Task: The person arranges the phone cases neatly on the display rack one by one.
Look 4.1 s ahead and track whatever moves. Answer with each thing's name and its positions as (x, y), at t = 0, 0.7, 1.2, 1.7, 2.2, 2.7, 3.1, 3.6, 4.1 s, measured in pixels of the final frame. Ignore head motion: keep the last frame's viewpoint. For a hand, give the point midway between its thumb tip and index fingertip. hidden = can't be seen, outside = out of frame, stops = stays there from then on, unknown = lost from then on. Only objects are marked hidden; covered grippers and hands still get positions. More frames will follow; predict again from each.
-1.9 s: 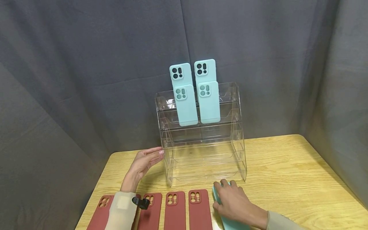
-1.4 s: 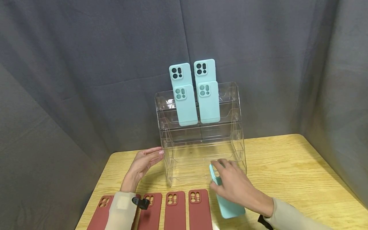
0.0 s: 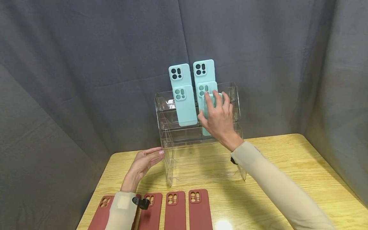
light blue phone case: (212, 115) (212, 121) stops
left hand: (164, 148) (164, 148) (164, 148) (164, 149) (164, 149) (162, 148) (163, 155) (174, 165) (187, 173)
right hand: (203, 102) (202, 110) (201, 112) (201, 112) (206, 112) (221, 109) (232, 111) (239, 117) (242, 122)

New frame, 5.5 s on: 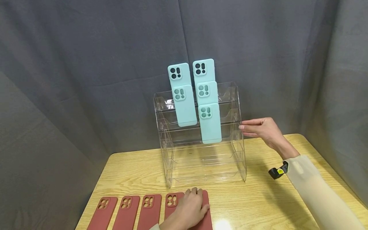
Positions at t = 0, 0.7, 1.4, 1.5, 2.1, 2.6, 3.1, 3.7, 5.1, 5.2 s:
red phone case: (201, 213) (201, 213) (201, 213) (201, 213) (202, 213) (201, 214) (203, 204) (194, 163) (189, 120) (189, 121)
left hand: (206, 193) (207, 194) (207, 197) (207, 199) (210, 197) (212, 199) (214, 180) (202, 142) (195, 105) (195, 106)

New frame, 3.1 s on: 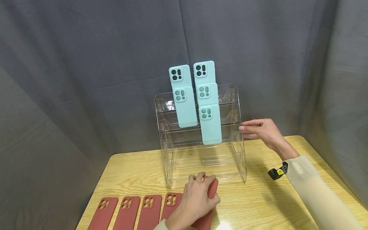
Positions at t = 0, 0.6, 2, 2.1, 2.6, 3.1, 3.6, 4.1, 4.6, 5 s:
red phone case: (204, 204) (195, 163) (189, 121) (189, 122) (189, 124) stops
left hand: (214, 181) (202, 143) (196, 106) (196, 107) (195, 110) (196, 113) (193, 117) (188, 137) (188, 166) (184, 184)

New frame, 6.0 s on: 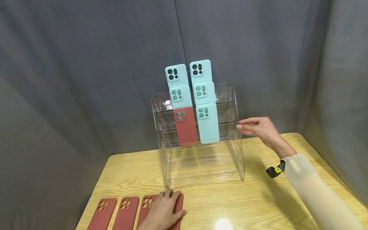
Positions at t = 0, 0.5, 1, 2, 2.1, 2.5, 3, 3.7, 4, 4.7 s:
red phone case: (171, 215) (171, 215) (172, 214) (183, 183) (184, 177) (188, 160) (190, 146) (190, 142) (190, 145) (190, 145)
left hand: (185, 197) (184, 195) (185, 196) (192, 161) (193, 157) (195, 141) (196, 129) (197, 128) (197, 131) (197, 131)

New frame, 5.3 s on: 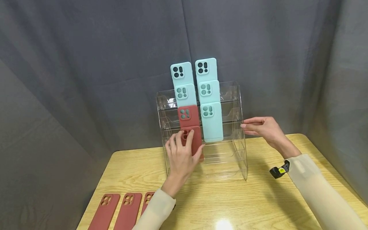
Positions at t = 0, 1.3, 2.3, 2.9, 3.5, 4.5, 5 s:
red phone case: (147, 208) (147, 208) (152, 213) (151, 214) (151, 213) (172, 195) (189, 177)
left hand: (198, 137) (169, 185) (168, 196) (164, 195) (164, 191) (184, 170) (199, 153)

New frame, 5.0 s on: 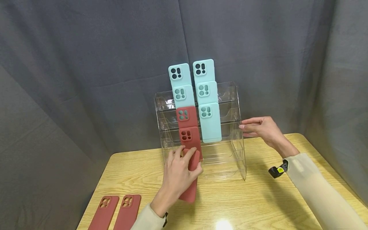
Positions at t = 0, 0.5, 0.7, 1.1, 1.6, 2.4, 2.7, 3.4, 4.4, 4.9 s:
red phone case: (188, 177) (201, 157) (205, 147) (211, 138) (215, 139) (214, 141) stops
left hand: (198, 153) (209, 138) (212, 129) (216, 122) (220, 124) (218, 127) (218, 126) (197, 149) (147, 190) (144, 195)

